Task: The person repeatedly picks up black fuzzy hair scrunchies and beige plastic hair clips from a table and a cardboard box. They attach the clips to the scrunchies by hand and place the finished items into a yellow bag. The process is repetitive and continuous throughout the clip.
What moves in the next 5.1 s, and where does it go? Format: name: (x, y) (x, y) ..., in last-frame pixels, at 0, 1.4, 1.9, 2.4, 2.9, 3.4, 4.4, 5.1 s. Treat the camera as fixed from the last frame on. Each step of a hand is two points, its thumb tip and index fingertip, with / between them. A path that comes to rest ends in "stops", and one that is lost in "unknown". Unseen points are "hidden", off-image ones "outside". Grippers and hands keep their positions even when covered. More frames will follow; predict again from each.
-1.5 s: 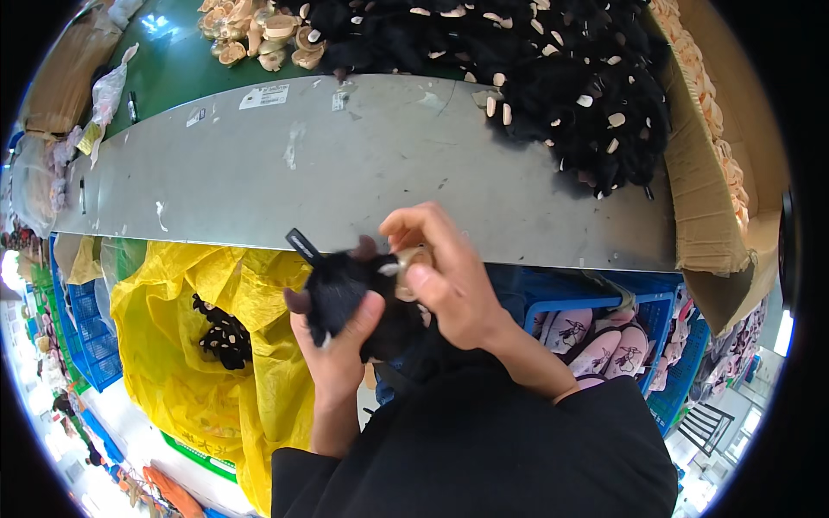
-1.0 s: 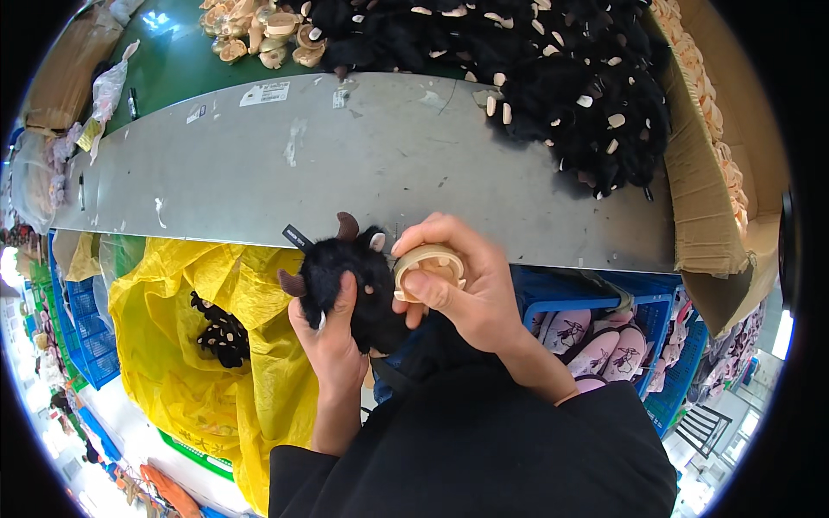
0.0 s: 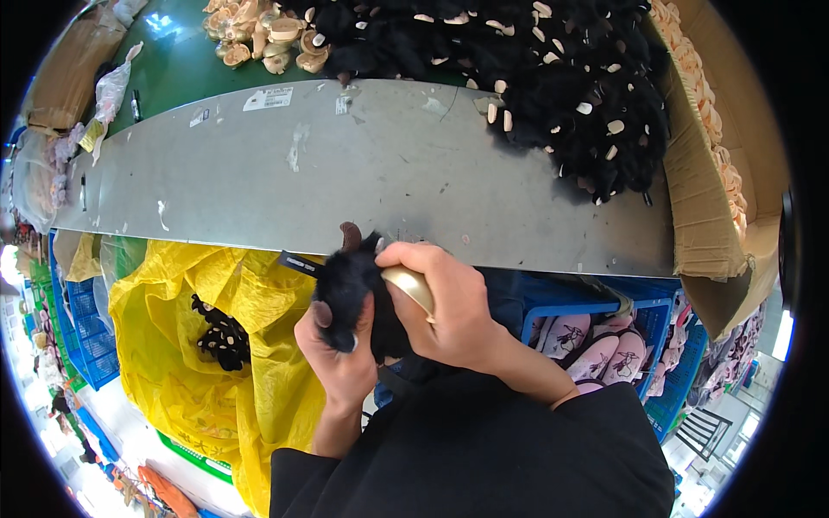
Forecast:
black fuzzy plush with horns: (352, 295) (374, 292) (361, 274) (360, 279) (369, 308) (388, 365) (413, 283) (424, 250)
gold domed plastic piece: (409, 290) (410, 247) (410, 278) (396, 274) (403, 318) (428, 386) hidden hidden
left hand: (366, 294)/(359, 284) (378, 329)/(378, 272) (370, 280)/(371, 264) (368, 283)/(350, 285) (383, 323)/(354, 309) (388, 381)/(373, 364) (415, 316)/(374, 227) (421, 263)/(398, 220)
right hand: (387, 287)/(388, 257) (378, 255)/(388, 224) (391, 289)/(390, 253) (370, 273)/(383, 231) (415, 339)/(379, 281) (432, 417)/(404, 355) (441, 294)/(451, 279) (713, 137)/(711, 120)

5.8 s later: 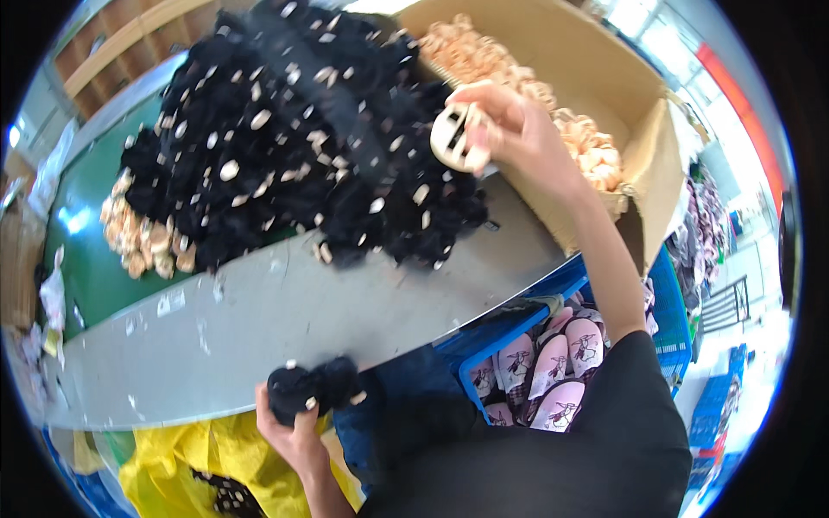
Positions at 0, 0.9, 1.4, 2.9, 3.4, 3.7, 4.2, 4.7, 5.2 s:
black fuzzy plush with horns: (308, 388) (295, 419) (284, 408) (286, 391) (304, 373) (308, 380) (288, 395) hidden hidden
beige slotted plastic piece: (460, 137) (300, 407) (302, 405) (312, 395) (323, 380) hidden hidden hidden hidden
gold domed plastic piece: (185, 262) (185, 262) (185, 262) (185, 262) (185, 262) (185, 262) (185, 262) (194, 249) (258, 336)
left hand: (312, 398)/(291, 379) (327, 411)/(300, 395) (296, 412)/(260, 401) (281, 407)/(287, 403) (316, 387)/(306, 389) (327, 387)/(317, 393) (309, 406)/(301, 416) outside (255, 416)/(251, 410)
right hand: (467, 130)/(449, 105) (300, 413)/(293, 379) (262, 358)/(294, 381) (292, 407)/(329, 389) (315, 359)/(307, 357) (313, 366)/(306, 366) (264, 343)/(265, 341) (202, 253)/(204, 242) (260, 342)/(275, 332)

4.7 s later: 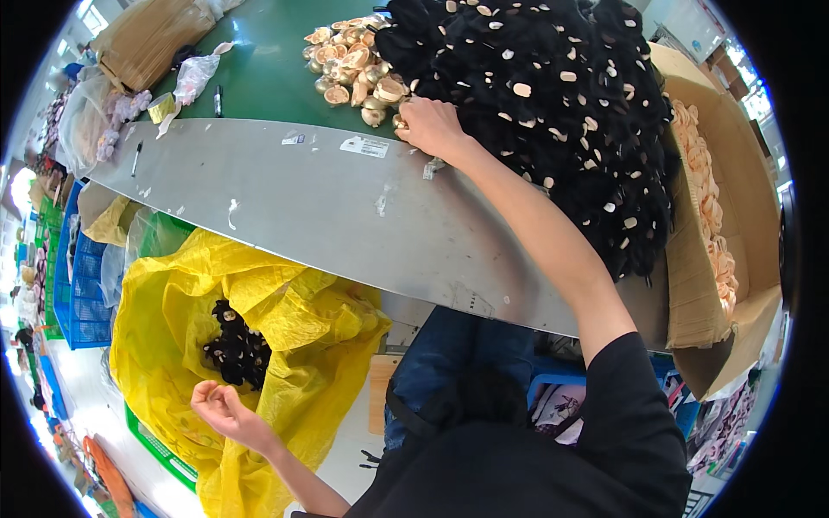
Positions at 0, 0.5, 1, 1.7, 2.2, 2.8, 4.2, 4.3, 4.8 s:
gold domed plastic piece: (402, 122) (472, 232) (602, 314) (624, 290) (600, 297) (550, 310) hidden hidden (436, 324)
black fuzzy plush with horns: hidden hidden (598, 257) (598, 257) (615, 261) (458, 299) (399, 325) (401, 322) (377, 345)
left hand: (225, 388)/(211, 383) (398, 302)/(394, 294) (437, 298)/(437, 294) (435, 306)/(432, 305) (445, 314)/(442, 307) (449, 328)/(437, 288) (418, 322)/(405, 302) (408, 319)/(398, 309) (370, 333)/(370, 299)
right hand: (405, 130)/(412, 122) (461, 239)/(480, 240) (590, 311)/(591, 304) (614, 272)/(626, 263) (640, 266)/(636, 266) (521, 294)/(516, 290) (411, 328)/(420, 302) (404, 320)/(416, 312) (397, 327)/(405, 323)

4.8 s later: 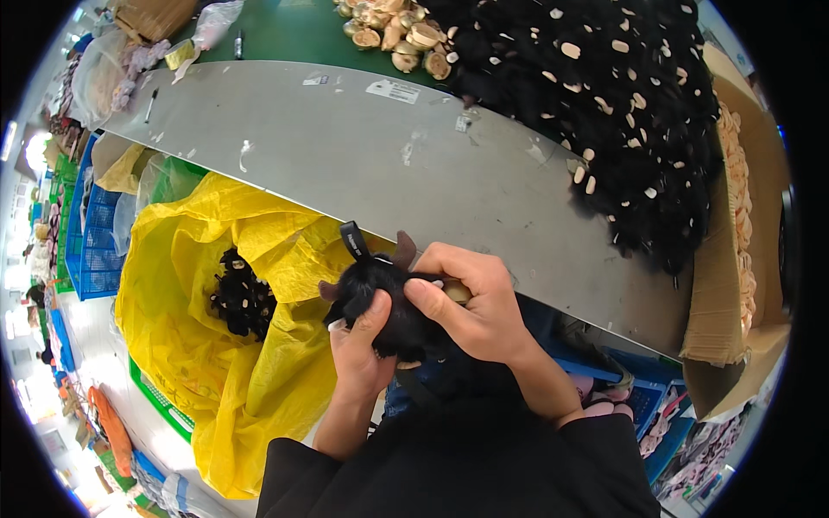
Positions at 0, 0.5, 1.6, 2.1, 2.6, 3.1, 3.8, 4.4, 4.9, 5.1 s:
gold domed plastic piece: (455, 293) (471, 276) (492, 273) (489, 281) (503, 297) (485, 295) (466, 299) (489, 274) (495, 286) (493, 296)
black fuzzy plush with horns: (386, 308) (400, 302) (415, 312) (426, 325) (396, 283) (417, 290) (416, 295) (444, 315) (440, 297) (440, 289)
left hand: (379, 294)/(384, 255) (389, 299)/(397, 258) (389, 303)/(407, 261) (438, 344)/(433, 288) (425, 274)/(406, 237) (437, 284)/(425, 261) (430, 287)/(434, 269) (445, 318)/(452, 276) (460, 304)/(447, 271) (453, 298)/(449, 272)
right hand: (409, 290)/(420, 287) (428, 268)/(441, 274) (449, 264)/(460, 278) (446, 263)/(463, 271) (502, 272)/(493, 248) (465, 282)/(463, 262) (435, 315)/(451, 261) (465, 284)/(469, 265) (480, 278)/(481, 272) (480, 293)/(479, 279)

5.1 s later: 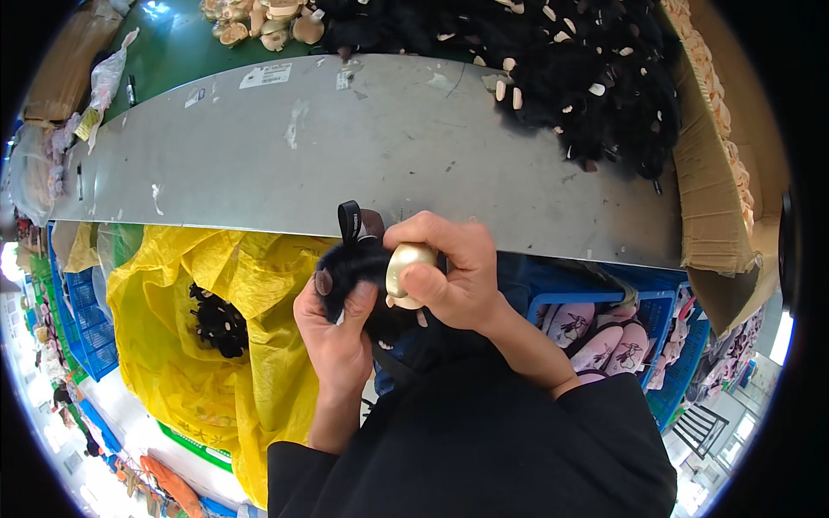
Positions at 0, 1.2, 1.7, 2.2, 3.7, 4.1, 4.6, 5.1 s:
gold domed plastic piece: (409, 273) (401, 259) (416, 262) (431, 324) hidden hidden hidden hidden
black fuzzy plush with horns: (359, 275) (370, 263) (381, 263) (393, 310) (423, 287) (388, 265) (457, 246) (441, 233)
left hand: (370, 284)/(361, 254) (385, 260)/(370, 255) (404, 269)/(374, 263) (401, 323)/(387, 306) (422, 294)/(391, 298) (406, 280)/(367, 254) (468, 285)/(443, 197) (418, 243)/(416, 221)
right hand: (386, 277)/(390, 255) (396, 239)/(400, 210) (411, 254)/(407, 213) (449, 356)/(400, 291) (402, 307)/(448, 284) (387, 327)/(424, 293) (486, 277)/(480, 270) (691, 115)/(690, 104)

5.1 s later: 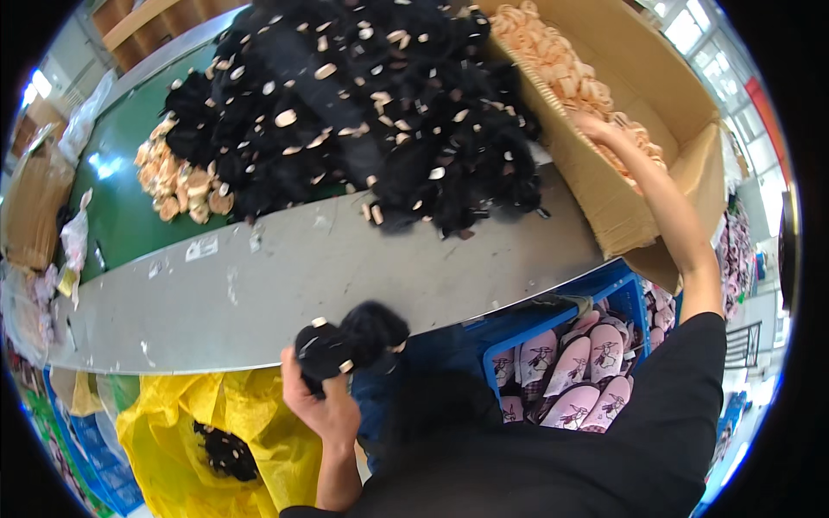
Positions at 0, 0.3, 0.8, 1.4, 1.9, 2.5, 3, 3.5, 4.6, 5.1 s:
black fuzzy plush with horns: (345, 343) (344, 340) (355, 344) (325, 384) (314, 378) (325, 406) (318, 415) (302, 356) (325, 345) (293, 362)
beige slotted plastic piece: hidden hidden (398, 324) (345, 366) (335, 364) (339, 389) (331, 405) (322, 366) hidden (295, 367)
left hand: (332, 355)/(322, 341) (334, 358)/(322, 344) (376, 355)/(354, 340) (353, 378)/(328, 365) (338, 382)/(321, 371) (344, 395)/(330, 374) (357, 391)/(322, 383) (307, 365)/(307, 361) (343, 362)/(334, 368) (279, 369)/(286, 377)
right hand: (564, 117)/(562, 105) (561, 123)/(562, 120) (376, 341)/(379, 297) (337, 355)/(336, 348) (350, 385)/(307, 341) (352, 376)/(304, 375) (292, 364)/(322, 387) (305, 369)/(326, 344) (329, 302)/(331, 312) (296, 382)/(302, 345)

